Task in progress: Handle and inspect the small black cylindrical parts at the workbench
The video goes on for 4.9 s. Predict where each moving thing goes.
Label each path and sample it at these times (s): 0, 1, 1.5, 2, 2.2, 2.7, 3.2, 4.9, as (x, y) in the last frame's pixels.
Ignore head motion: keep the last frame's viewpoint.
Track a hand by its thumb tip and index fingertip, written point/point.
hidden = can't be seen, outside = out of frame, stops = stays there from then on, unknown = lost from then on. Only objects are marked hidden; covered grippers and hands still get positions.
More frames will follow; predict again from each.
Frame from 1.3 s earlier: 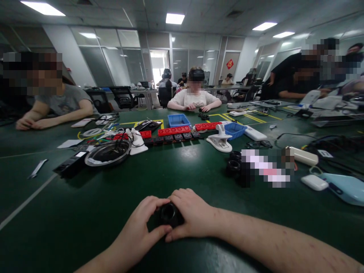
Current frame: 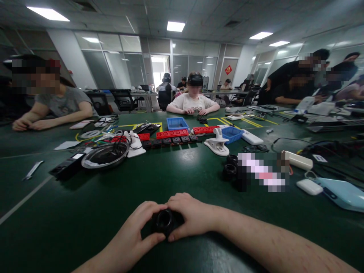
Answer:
black cylindrical threaded part: (164, 223) (154, 224) (130, 197) (59, 201) (56, 199) stops
black ring nut: (166, 220) (166, 214) (171, 201) (170, 203) (170, 202) (123, 213) (51, 230) (52, 191)
left hand: (162, 231)/(169, 210) (167, 234)/(166, 220) (142, 202)/(136, 192) (75, 204)/(61, 204) (59, 205)/(28, 198) (173, 220)/(174, 196) (57, 240)/(62, 220) (124, 204)/(121, 182)
right hand: (168, 246)/(165, 217) (158, 231)/(160, 204) (170, 212)/(171, 203) (169, 212)/(164, 193) (169, 213)/(164, 189) (172, 193)/(172, 179) (170, 194)/(169, 179) (241, 131)/(237, 136)

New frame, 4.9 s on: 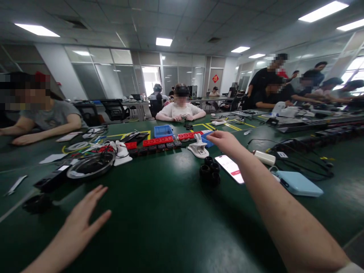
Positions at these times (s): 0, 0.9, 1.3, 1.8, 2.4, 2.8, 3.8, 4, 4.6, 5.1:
black cylindrical threaded part: (209, 163) (158, 179) (143, 225) (149, 225) (148, 224) (145, 225) (144, 221) (144, 221) (145, 226) (145, 221)
black ring nut: (209, 161) (157, 177) (145, 223) (151, 223) (149, 222) (146, 222) (146, 218) (145, 219) (146, 223) (146, 220)
left hand: (105, 205)/(103, 187) (129, 229)/(130, 205) unknown
right hand: (205, 137)/(205, 140) (157, 186)/(155, 178) (144, 240)/(135, 203) (155, 239)/(147, 218) (141, 248)/(153, 219) (153, 236)/(147, 223) (153, 234)/(150, 216) (154, 233)/(143, 214) (151, 241)/(153, 218) (151, 239)/(147, 217)

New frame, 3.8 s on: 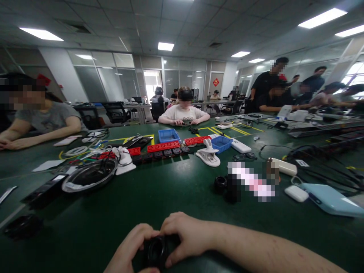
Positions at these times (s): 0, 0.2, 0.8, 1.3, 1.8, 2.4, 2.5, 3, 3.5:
left hand: (158, 270)/(161, 239) outside/(154, 223) (157, 272)/(163, 242) (157, 269)/(161, 235) (156, 268)/(161, 238) (156, 262)/(160, 233) (155, 262)/(161, 231) (156, 267)/(160, 238) (156, 262)/(163, 230)
right hand: (167, 272)/(161, 245) (169, 271)/(153, 243) outside/(165, 248) outside/(158, 247) (167, 272)/(161, 248) outside/(160, 245) (166, 272)/(159, 245) outside/(165, 241) outside/(160, 242)

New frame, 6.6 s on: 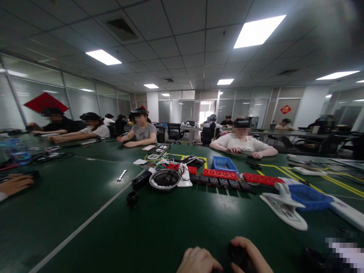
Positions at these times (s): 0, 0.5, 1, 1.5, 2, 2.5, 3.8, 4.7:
black cylindrical threaded part: hidden hidden (184, 242) (147, 218) (147, 207) stops
black ring nut: hidden hidden (234, 262) (233, 262) (234, 261) (237, 264) (142, 191) hidden
left hand: outside/(221, 270) outside/(215, 271) (188, 262)/(183, 239) (153, 227)/(147, 220) (157, 253)/(151, 246) (163, 233)/(158, 224) (150, 194)/(150, 182) unknown

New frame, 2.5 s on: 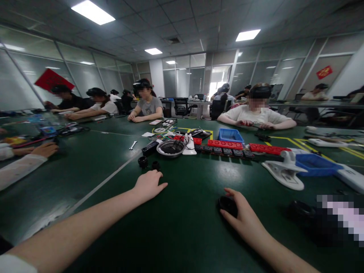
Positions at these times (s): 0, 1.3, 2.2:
black ring nut: (228, 206) (150, 154) hidden
left hand: (169, 184)/(165, 179) (156, 157)/(156, 148) unknown
right hand: (224, 207)/(223, 190) (230, 194)/(228, 188) (231, 196)/(229, 188)

